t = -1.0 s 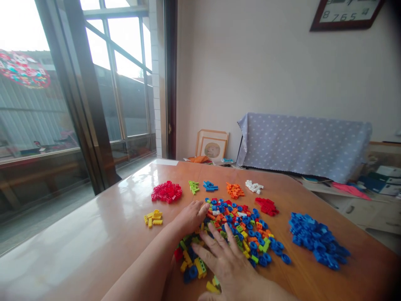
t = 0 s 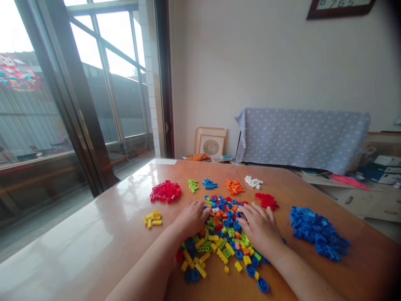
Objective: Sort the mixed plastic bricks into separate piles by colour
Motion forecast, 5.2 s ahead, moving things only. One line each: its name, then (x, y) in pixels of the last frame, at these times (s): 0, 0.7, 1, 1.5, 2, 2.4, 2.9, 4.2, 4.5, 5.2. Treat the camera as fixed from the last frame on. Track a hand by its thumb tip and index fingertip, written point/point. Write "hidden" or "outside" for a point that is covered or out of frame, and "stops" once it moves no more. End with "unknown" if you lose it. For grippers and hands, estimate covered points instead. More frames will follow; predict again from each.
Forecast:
pile of mixed plastic bricks: (222, 238) (217, 236) (217, 236) (217, 236) (217, 236) (218, 237) (224, 231) (224, 228) (218, 235) (218, 235)
left hand: (211, 209)/(209, 206) (204, 200)/(206, 198) (201, 209)/(204, 205) (202, 213)/(204, 213) (202, 212)/(202, 215) (204, 207)/(207, 206) (209, 210)/(213, 208) (213, 215)/(213, 209) (214, 210)/(212, 208) (213, 206)/(210, 203)
right hand: (243, 218)/(240, 208) (240, 218)/(234, 212) (239, 219)/(233, 214) (238, 220)/(232, 216) (237, 221)/(231, 217) (235, 222)/(229, 216) (215, 243)/(203, 229) (216, 246)/(212, 247) (219, 232)/(212, 220) (219, 213)/(218, 215)

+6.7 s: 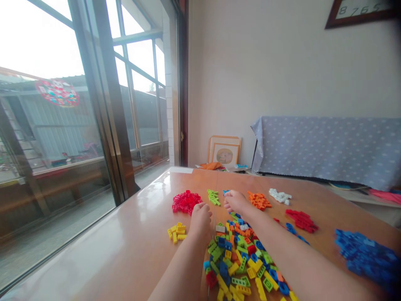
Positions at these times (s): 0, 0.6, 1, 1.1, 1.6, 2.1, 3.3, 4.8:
left hand: (211, 208)/(209, 204) (223, 225)/(219, 220) (223, 226)/(222, 223) (224, 227)/(223, 223) (229, 226)/(228, 221) (230, 218)/(227, 215) (229, 217)/(227, 215) (232, 224)/(234, 222)
right hand: (225, 200)/(224, 199) (263, 229)/(259, 234) (280, 228)/(275, 229) (283, 229)/(278, 229) (268, 238)/(263, 233) (281, 230)/(279, 231) (326, 224)/(322, 223) (288, 235)/(282, 235)

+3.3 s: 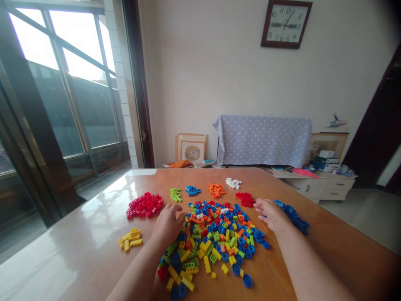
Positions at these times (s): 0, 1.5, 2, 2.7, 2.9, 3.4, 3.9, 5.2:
left hand: (184, 212)/(183, 211) (186, 218)/(189, 216) (191, 223)/(194, 220) (211, 229)/(212, 226) (210, 230)/(209, 224) (186, 216)/(186, 213) (177, 213)/(177, 210) (180, 204)/(178, 203)
right hand: (257, 200)/(256, 200) (232, 215)/(228, 216) (228, 227)/(226, 226) (214, 227)/(213, 228) (213, 226)/(212, 226) (222, 220)/(220, 221) (227, 214)/(225, 219) (227, 211)/(226, 217)

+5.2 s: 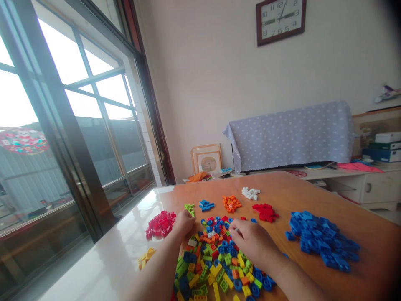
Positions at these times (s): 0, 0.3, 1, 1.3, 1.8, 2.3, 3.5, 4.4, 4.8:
left hand: (193, 220)/(191, 220) (194, 217)/(191, 217) (198, 212)/(187, 207) (195, 210)/(188, 208) (192, 210)/(187, 208) (184, 223)/(184, 219) (200, 238)/(202, 239) (205, 243)/(209, 243) (206, 246)/(210, 245)
right hand: (234, 230)/(234, 236) (234, 229)/(234, 236) (235, 230)/(235, 236) (235, 230)/(235, 237) (234, 231)/(235, 238) (234, 231)/(235, 238) (244, 241)/(244, 241) (243, 238)/(243, 239) (252, 260)/(247, 255)

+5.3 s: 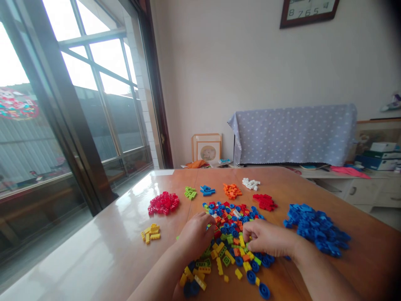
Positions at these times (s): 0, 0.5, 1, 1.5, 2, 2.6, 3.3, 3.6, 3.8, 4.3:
small lime green brick: hidden (232, 226) (212, 216) hidden hidden hidden hidden hidden hidden hidden
left hand: (214, 227)/(217, 228) (220, 231)/(224, 225) (214, 222)/(214, 222) (194, 193)/(191, 194) (192, 194)/(190, 191) (201, 200)/(199, 202) (209, 216)/(210, 220) (210, 217)/(212, 221) stops
right hand: (253, 247)/(249, 244) (238, 230)/(240, 229) (234, 222)/(233, 224) (241, 213)/(241, 220) (241, 213)/(241, 219) (249, 218)/(246, 221) (252, 240)/(246, 234) (244, 240)/(240, 231) (242, 234)/(236, 226) (248, 238)/(250, 235)

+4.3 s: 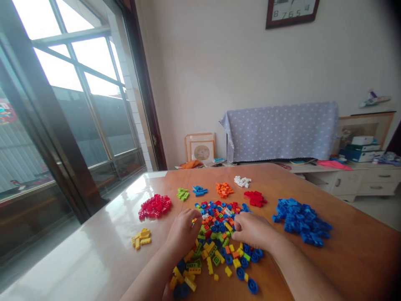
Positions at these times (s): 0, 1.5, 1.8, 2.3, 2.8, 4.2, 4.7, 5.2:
small lime green brick: hidden hidden hidden (220, 227) (217, 224) (214, 219) (183, 195) hidden
left hand: (201, 218)/(203, 221) (204, 221)/(207, 225) (205, 222)/(207, 225) (214, 235)/(218, 228) (212, 227)/(213, 228) (213, 222)/(212, 224) (187, 196)/(184, 197) (187, 198)/(185, 197)
right hand: (238, 236)/(241, 233) (237, 240)/(234, 237) (241, 233)/(237, 233) (227, 230)/(225, 231) (222, 222)/(219, 221) (218, 224)/(216, 223) (230, 213)/(226, 212) (232, 209)/(227, 207)

